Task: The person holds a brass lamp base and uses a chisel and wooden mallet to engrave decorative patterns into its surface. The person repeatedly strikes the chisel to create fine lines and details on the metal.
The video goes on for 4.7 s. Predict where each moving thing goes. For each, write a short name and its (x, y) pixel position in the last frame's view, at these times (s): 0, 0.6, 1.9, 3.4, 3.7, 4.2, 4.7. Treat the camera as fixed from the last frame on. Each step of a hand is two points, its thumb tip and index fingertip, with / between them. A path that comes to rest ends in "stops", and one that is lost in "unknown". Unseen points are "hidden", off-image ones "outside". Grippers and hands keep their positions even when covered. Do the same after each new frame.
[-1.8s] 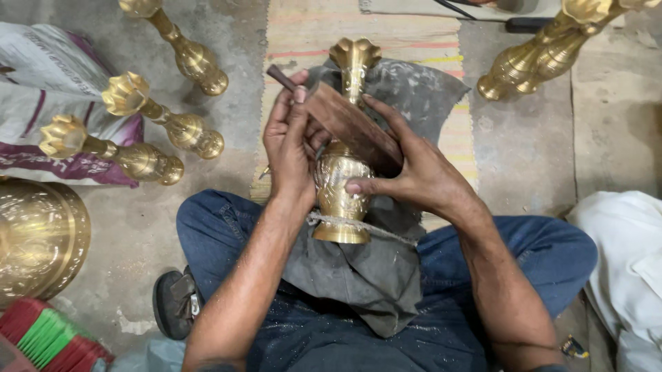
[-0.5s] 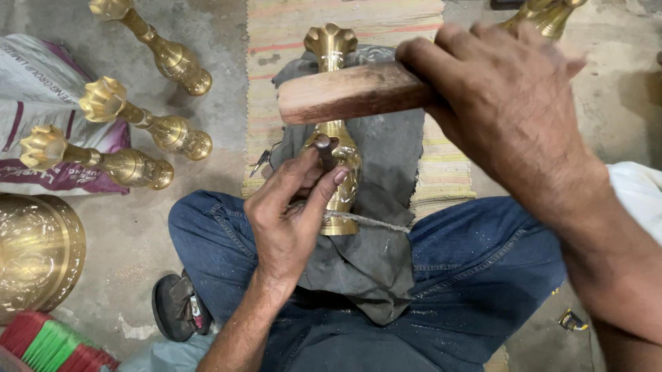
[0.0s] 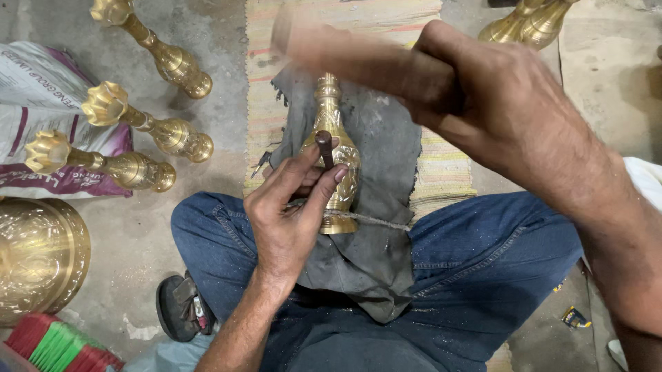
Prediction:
dark metal chisel: (326, 151) (329, 151) (323, 159) (333, 166) (336, 165) (339, 169) (307, 167)
wooden mallet block: (383, 67) (370, 90) (387, 101) (382, 113) (395, 71) (360, 119) (374, 134)
left hand: (338, 176)/(319, 148) (339, 173)/(322, 145) (337, 178)/(322, 156) (338, 185)/(325, 158) (339, 186)/(326, 158) (337, 191)/(330, 163) (335, 196)/(335, 178)
right hand: (416, 117)/(430, 68) (408, 111)/(416, 65) (430, 112)/(442, 80) (421, 106)/(430, 80) (414, 121)/(436, 88) (408, 129)/(412, 102) (405, 119)/(414, 94)

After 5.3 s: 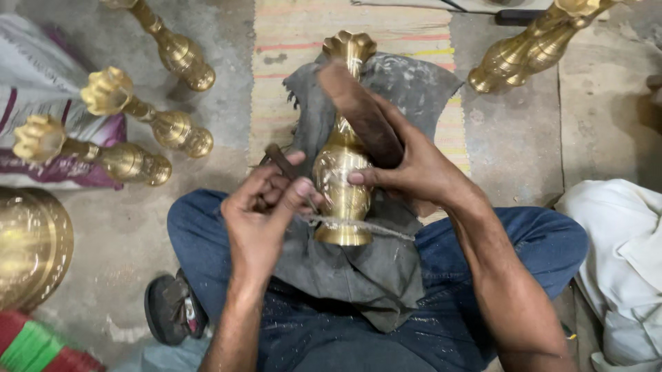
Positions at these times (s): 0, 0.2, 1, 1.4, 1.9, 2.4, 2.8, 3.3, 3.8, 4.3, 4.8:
dark metal chisel: (286, 168) (329, 170) (376, 180) (375, 176) (376, 177) (381, 179) (382, 182) (385, 183) (387, 184) stops
wooden mallet block: (364, 119) (361, 118) (445, 126) (544, 94) (495, 101) (413, 146) (518, 111) (416, 164) (425, 164) (502, 127) (564, 128)
left hand: (303, 181)/(296, 156) (344, 189)/(335, 155) (365, 210)/(369, 176) (362, 207)/(369, 171) (364, 207)/(370, 171) (369, 206)/(379, 171) (368, 210)/(379, 177) (366, 207)/(377, 176) (363, 207)/(377, 182) (370, 207)/(393, 171) (370, 208)/(393, 176)
right hand: (348, 182)/(361, 86) (357, 186)/(369, 100) (447, 127)/(479, 104) (442, 139)/(461, 136) (437, 155)/(455, 154) (432, 161)/(444, 141) (425, 143)/(443, 140) (442, 145)/(447, 133) (436, 124)/(459, 128) (450, 105)/(478, 102) (475, 100)/(506, 95)

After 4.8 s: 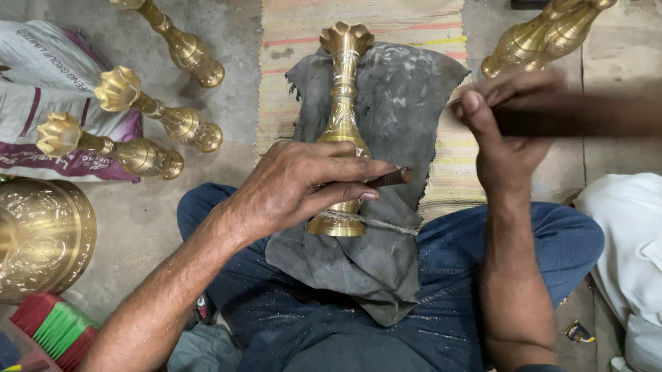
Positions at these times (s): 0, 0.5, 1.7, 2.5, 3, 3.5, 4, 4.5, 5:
engraved brass lamp base: (341, 130) (341, 130) (341, 130) (341, 130) (341, 130) (343, 137) (341, 148) stops
dark metal chisel: (386, 180) (388, 181) (365, 175) (366, 176) (256, 149) (330, 162) (342, 157) (355, 152) (356, 161)
wooden mallet block: (569, 116) (560, 111) (516, 118) (452, 147) (402, 107) (369, 115) (389, 136) (438, 56) (388, 122)
left hand: (366, 201)/(389, 168) (366, 202)/(388, 171) (352, 197)/(362, 164) (354, 198)/(365, 164) (273, 157)/(264, 134) (345, 181)/(331, 149) (356, 185)/(349, 160) (356, 179)/(345, 149) (359, 183)/(349, 155)
right hand: (474, 89)/(507, 82) (467, 101)/(487, 101) (455, 133)/(481, 120) (457, 146)/(480, 123) (377, 166)/(405, 101) (360, 177)/(371, 92) (441, 125)/(431, 79) (420, 112)/(444, 59) (433, 134)/(439, 91)

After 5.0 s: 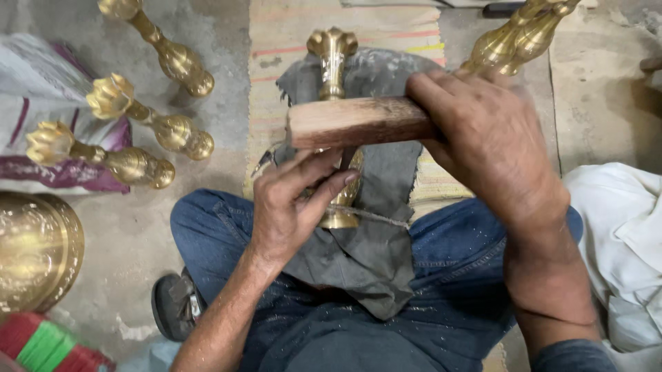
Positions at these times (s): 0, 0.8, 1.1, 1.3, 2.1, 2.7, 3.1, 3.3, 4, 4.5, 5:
engraved brass lamp base: (334, 147) (334, 147) (334, 147) (334, 147) (330, 142) (344, 126) stops
dark metal chisel: (346, 159) (340, 160) (341, 158) (340, 164) (278, 161) (316, 144) (314, 145) (313, 145) (318, 143) (321, 139) (324, 137)
wooden mallet block: (374, 121) (374, 116) (382, 99) (376, 118) (333, 113) (361, 79) (340, 78) (330, 56) (353, 78) (346, 41) (349, 29)
left hand: (350, 180)/(340, 154) (345, 181)/(333, 158) (345, 182)/(335, 152) (343, 184)/(334, 156) (305, 165)/(286, 145) (337, 157)/(319, 137) (333, 158)/(311, 147) (333, 156)/(311, 142) (336, 156)/(314, 134) (337, 157)/(317, 135) (340, 157)/(322, 130)
right hand: (416, 130)/(420, 90) (415, 102)/(427, 87) (415, 109)/(426, 74) (427, 112)/(432, 84) (334, 169)/(347, 106) (390, 104)/(394, 60) (400, 65)/(408, 29) (387, 53)/outside (411, 64)/(424, 30) (409, 73)/(428, 48) (390, 96)/(403, 65)

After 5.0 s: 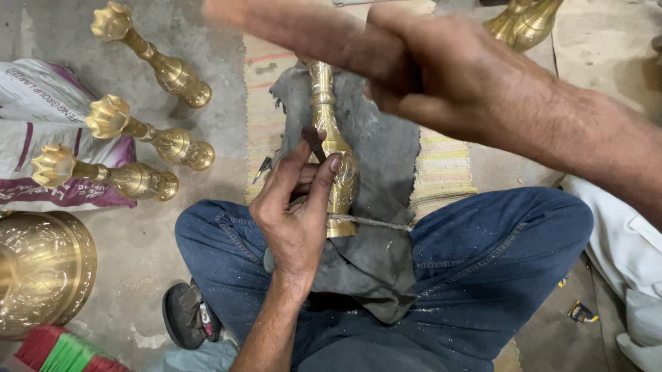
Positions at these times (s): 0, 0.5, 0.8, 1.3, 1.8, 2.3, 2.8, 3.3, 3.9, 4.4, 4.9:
engraved brass lamp base: (328, 138) (328, 138) (328, 138) (328, 138) (328, 138) (328, 138) (328, 138) (328, 138) (328, 138) (323, 151) (325, 153)
dark metal chisel: (316, 146) (322, 152) (322, 144) (325, 143) (330, 143) (334, 150) (336, 147) (339, 146) (341, 156) (268, 103) (266, 100)
wooden mallet block: (331, 36) (343, 107) (348, 75) (365, 32) (385, 37) (362, 103) (365, 92) (378, 79) (368, 110) (349, 116) (343, 112)
left hand: (333, 164)/(313, 138) (334, 165)/(316, 143) (337, 165)/(319, 141) (338, 163)/(321, 140) (340, 166)/(323, 141) (344, 166)/(328, 138) (345, 168)/(329, 138) (346, 171)/(332, 143) (345, 174)/(335, 150) (286, 113)/(280, 87) (293, 111)/(282, 87)
right hand: (379, 101)/(389, 69) (385, 86)/(387, 58) (398, 75)/(401, 43) (399, 88)/(417, 60) (401, 97)/(411, 66) (405, 86)/(425, 64) (414, 89)/(415, 62) (409, 88)/(423, 57) (412, 103)/(416, 74) (346, 167)/(354, 117) (341, 164)/(357, 117)

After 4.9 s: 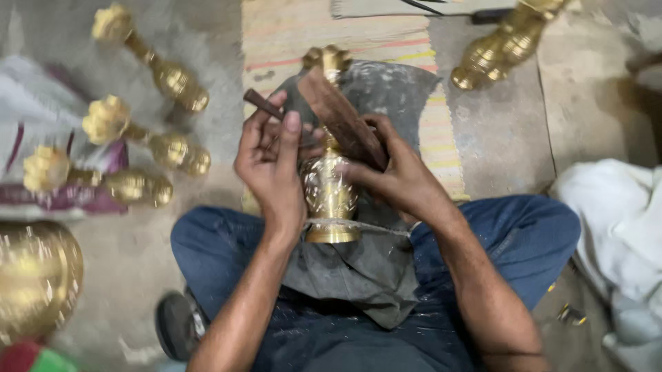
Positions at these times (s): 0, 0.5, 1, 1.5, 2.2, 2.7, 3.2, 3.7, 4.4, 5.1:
engraved brass lamp base: (330, 160) (328, 138) stops
dark metal chisel: (271, 109) (369, 162) (366, 162) (369, 165) (371, 165) (372, 166) (373, 168) (375, 172) (367, 176) (359, 181)
wooden mallet block: (344, 121) (396, 120) (480, 116) (410, 138) (405, 136) (446, 129) (490, 110) (404, 146) (405, 160) (414, 170)
left hand: (298, 119)/(287, 96) (364, 186)/(366, 157) (358, 191)/(362, 157) (361, 192)/(360, 164) (362, 193)/(367, 163) (363, 191)/(369, 160) (361, 194)/(371, 164) (359, 196)/(371, 168) (358, 200)/(371, 172) (356, 201)/(375, 173)
right hand: (343, 171)/(357, 127) (412, 146)/(423, 107) (441, 132)/(454, 122) (429, 148)/(448, 134) (420, 147)/(439, 135) (422, 141)/(435, 136) (414, 150)/(431, 145) (423, 154)/(432, 144) (421, 133)/(440, 132) (425, 127)/(444, 129)

